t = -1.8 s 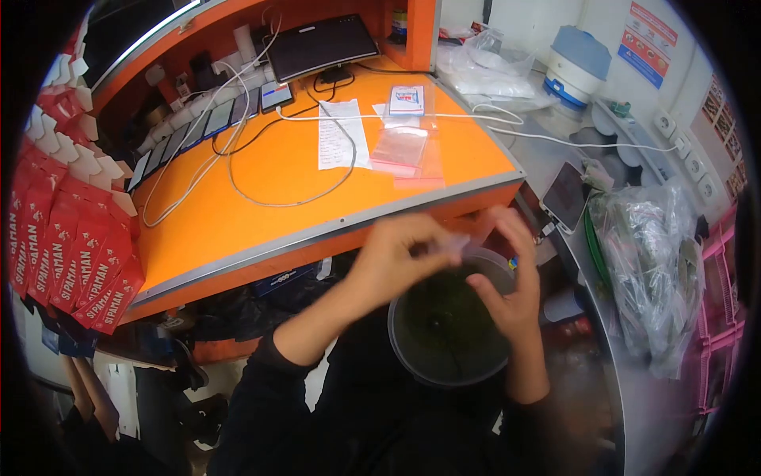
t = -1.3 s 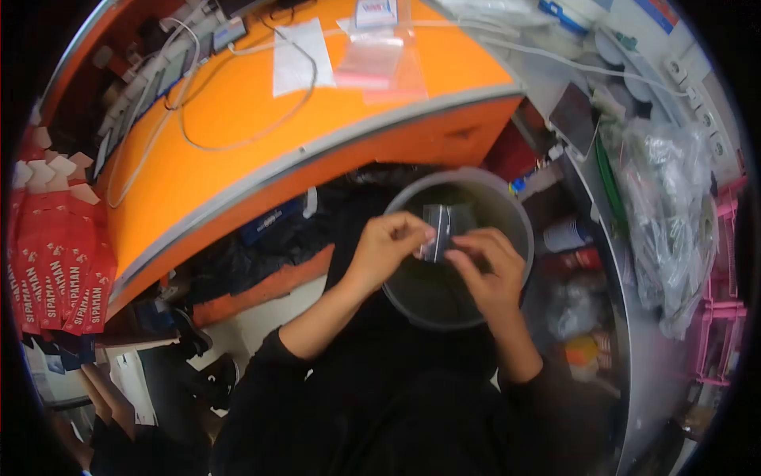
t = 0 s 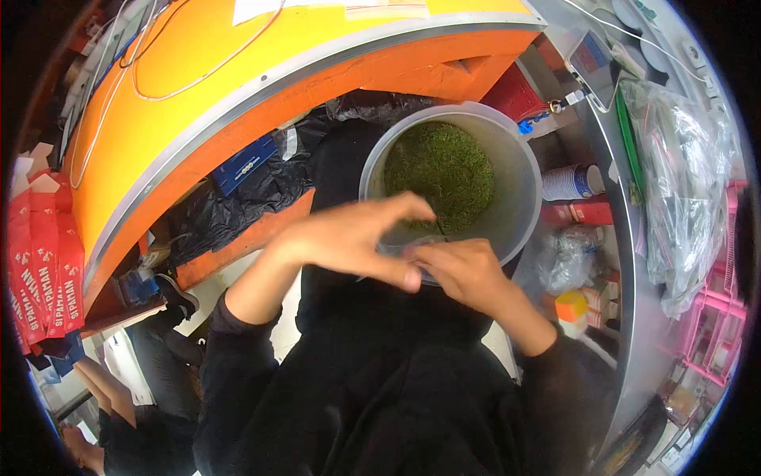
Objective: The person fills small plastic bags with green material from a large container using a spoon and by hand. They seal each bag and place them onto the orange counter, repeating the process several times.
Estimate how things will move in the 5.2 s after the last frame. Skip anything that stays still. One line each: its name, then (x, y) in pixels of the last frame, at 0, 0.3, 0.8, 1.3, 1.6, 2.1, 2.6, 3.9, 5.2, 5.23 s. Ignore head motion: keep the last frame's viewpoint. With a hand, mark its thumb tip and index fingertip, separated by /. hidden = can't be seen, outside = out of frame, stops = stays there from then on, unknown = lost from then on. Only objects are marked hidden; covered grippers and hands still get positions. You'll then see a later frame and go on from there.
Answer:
black spoon: (436, 221) (425, 211) (429, 192) (412, 193) (412, 196) (468, 213) (499, 194) (432, 233) stops
small clear zip bag: (410, 250) (327, 228) (298, 221) (315, 197) (338, 190) (453, 196) (450, 186) (451, 207) hidden hidden
left hand: (417, 275)/(424, 222) (338, 185)/(356, 176) (313, 193)/(316, 177) (345, 195)/(331, 171) (370, 200)/(352, 169) (455, 221)/(469, 172) (456, 201)/(459, 170) (453, 195)/(455, 191) outside outside
right hand: (423, 269)/(413, 259) (438, 233)/(441, 229) (445, 215)/(447, 214) (436, 219)/(428, 213) (443, 223)/(435, 213) (482, 224)/(479, 209) (522, 221)/(515, 201) (470, 199)/(469, 197) (491, 145)/(494, 122) (487, 149)/(490, 127)

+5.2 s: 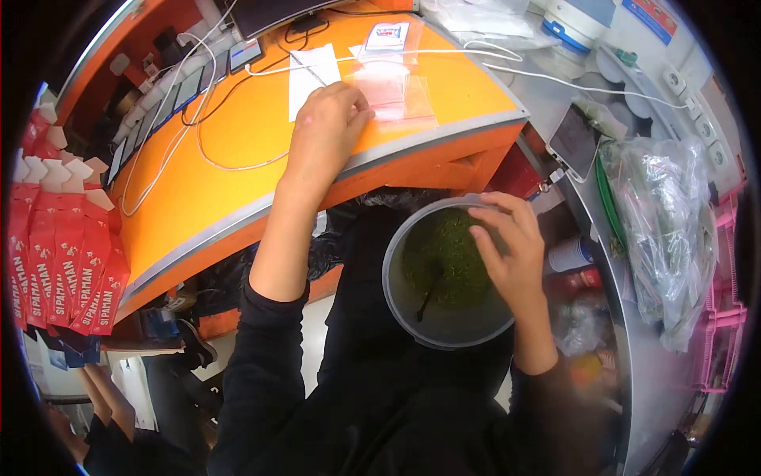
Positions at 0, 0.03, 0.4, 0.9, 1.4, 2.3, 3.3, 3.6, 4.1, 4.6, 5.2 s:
black spoon: (429, 292) (429, 292) (429, 292) (429, 292) (429, 292) (429, 292) (424, 262) (426, 273) (426, 281) (457, 282) (472, 269)
small clear zip bag: (380, 90) (380, 90) (375, 88) (390, 108) (434, 259) (421, 308) (338, 272) (345, 275) (364, 263) (450, 277) (443, 266)
left hand: (371, 114)/(360, 109) (375, 115)/(363, 109) (367, 107)/(362, 105) (389, 133)/(385, 127) (450, 266)/(443, 274) (429, 326)/(432, 298) (328, 244)/(348, 237) (352, 259)/(358, 237) (390, 271)/(379, 244) (455, 293)/(461, 258) (456, 278)/(459, 242)
right hand: (478, 229)/(479, 211) (475, 232)/(476, 215) (463, 250)/(462, 237) (477, 250)/(485, 231) (440, 282)/(450, 274) (433, 328)/(421, 319) (441, 283)/(442, 282) (446, 291)/(440, 290) (451, 297)/(444, 295) (474, 289)/(469, 277) (511, 288)/(504, 274)

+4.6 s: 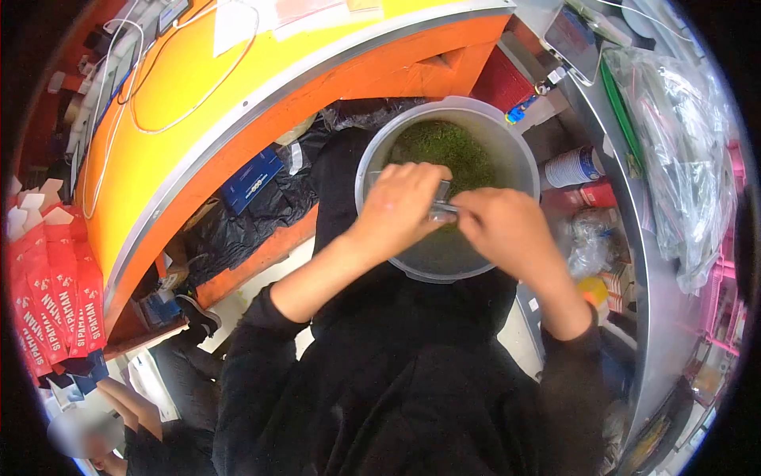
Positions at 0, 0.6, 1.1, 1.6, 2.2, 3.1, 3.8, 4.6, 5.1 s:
black spoon: (445, 207) (462, 190) (453, 206) (444, 220) (444, 220) (444, 220) (444, 220) (444, 220) (440, 199)
small clear zip bag: (438, 199) (426, 187) (436, 188) (443, 203) (443, 211) (584, 23) stops
small clear zip bag: hidden hidden hidden hidden hidden (441, 121) (411, 176) (395, 261) (308, 220)
left hand: (444, 219)/(448, 176) (444, 201)/(443, 156) (473, 198)/(433, 128) (428, 191)/(430, 188) (424, 201)/(420, 198) (393, 122)/(416, 125) (429, 189)/(426, 198) (404, 264)/(398, 240) (284, 175)/(332, 165)
right hand: (468, 213)/(460, 198) (514, 211)/(504, 194) (435, 220)/(441, 177) (460, 194)/(459, 191) (439, 200)/(440, 195) (444, 150)/(464, 84) (423, 205)/(435, 204) (432, 278)/(417, 268) (460, 215)/(462, 216)

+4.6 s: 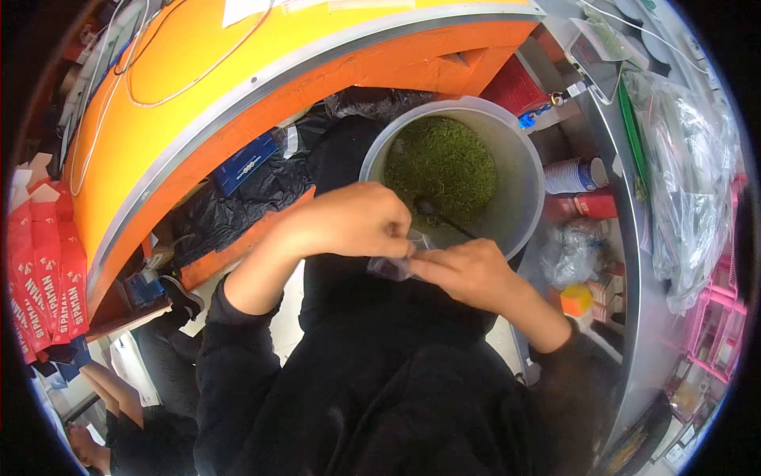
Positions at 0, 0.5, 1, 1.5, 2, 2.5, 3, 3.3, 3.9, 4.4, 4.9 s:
black spoon: (445, 219) (441, 197) (409, 199) (411, 204) (452, 214) (466, 191) (457, 209) (453, 217) (444, 234) stops
small clear zip bag: (396, 259) (316, 213) (312, 207) (325, 209) (438, 199) (418, 184) (406, 172) (421, 194) (431, 199) (444, 204) (604, 38)
left hand: (407, 264)/(401, 238) (287, 161)/(338, 154) (290, 179)/(324, 162) (326, 180)/(340, 167) (448, 223)/(460, 185) (445, 202)/(453, 165) (470, 191)/(437, 137) (456, 188)/(454, 171) (449, 194)/(445, 191) (444, 202)/(437, 200) outside
right hand: (433, 280)/(418, 269) (460, 215)/(462, 216) (432, 215)/(423, 218) (438, 220)/(426, 221) (469, 223)/(468, 214) (515, 218)/(506, 201) (475, 221)/(487, 178) (459, 205)/(455, 192) (474, 197)/(475, 194) (454, 201)/(457, 200) (562, 83)/(572, 46)

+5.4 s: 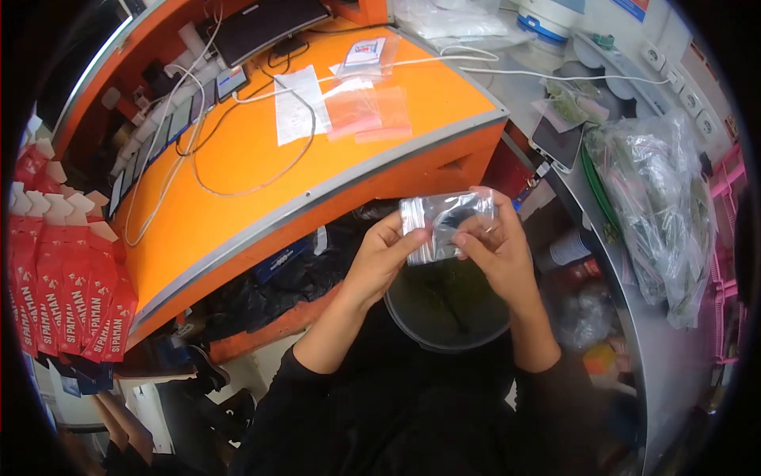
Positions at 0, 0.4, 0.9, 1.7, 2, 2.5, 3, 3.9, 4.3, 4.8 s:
black spoon: (453, 305) (453, 305) (453, 305) (453, 305) (443, 265) (426, 279) (427, 289) (465, 273) (487, 258) (437, 303)
small clear zip bag: (447, 225) (450, 245) (452, 257) (363, 301) (342, 296) (346, 298) (363, 276) (433, 270) (410, 260) (447, 261)
left hand: (420, 217)/(434, 221) (442, 247)/(445, 251) (436, 266)/(427, 271) (372, 274)/(380, 264) (306, 260)/(345, 257) (321, 261)/(346, 259) (378, 274)/(377, 257) (449, 282)/(462, 241) (440, 265)/(434, 223) (457, 263)/(452, 235)
right hand: (459, 241)/(472, 192) (451, 263)/(460, 249) (457, 254)/(460, 254) (435, 282)/(435, 271) (454, 272)/(455, 271) (446, 294)/(438, 297) (450, 301)/(442, 300) (498, 286)/(491, 273) (530, 277)/(524, 266) (460, 285)/(454, 265)

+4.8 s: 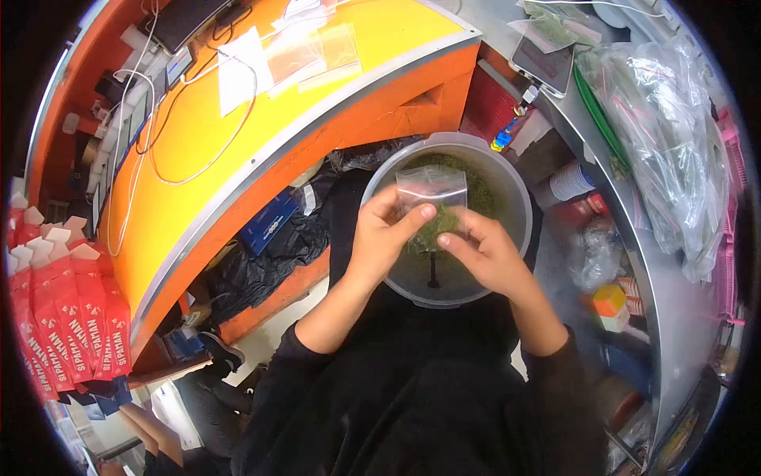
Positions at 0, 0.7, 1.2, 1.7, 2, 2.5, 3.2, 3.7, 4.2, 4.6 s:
black spoon: (433, 268) (433, 268) (433, 268) (433, 268) (433, 268) (433, 268) (433, 268) (433, 268) (433, 268) (438, 196)
small clear zip bag: (433, 207) (445, 226) (494, 118) (553, 25) stops
small clear zip bag: hidden hidden (266, 63) (276, 61) (413, 149) (420, 182) (406, 207) (401, 256) (336, 251) (304, 256)
left hand: (434, 212)/(425, 179) (426, 219)/(426, 217) (329, 132)/(323, 98) (271, 77)/(261, 81) (374, 152)/(383, 159) (413, 197)/(423, 197) (408, 223)/(398, 232) (398, 260)/(391, 268) (366, 243)/(367, 223) (283, 222)/(319, 211)
right hand: (442, 237)/(434, 214) (445, 216)/(447, 213) (496, 109)/(497, 95) (447, 154)/(442, 132) (428, 158)/(452, 96) (419, 212)/(433, 191) (424, 222)/(423, 216) (423, 282)/(412, 274) (413, 227)/(409, 208) (455, 205)/(458, 207)

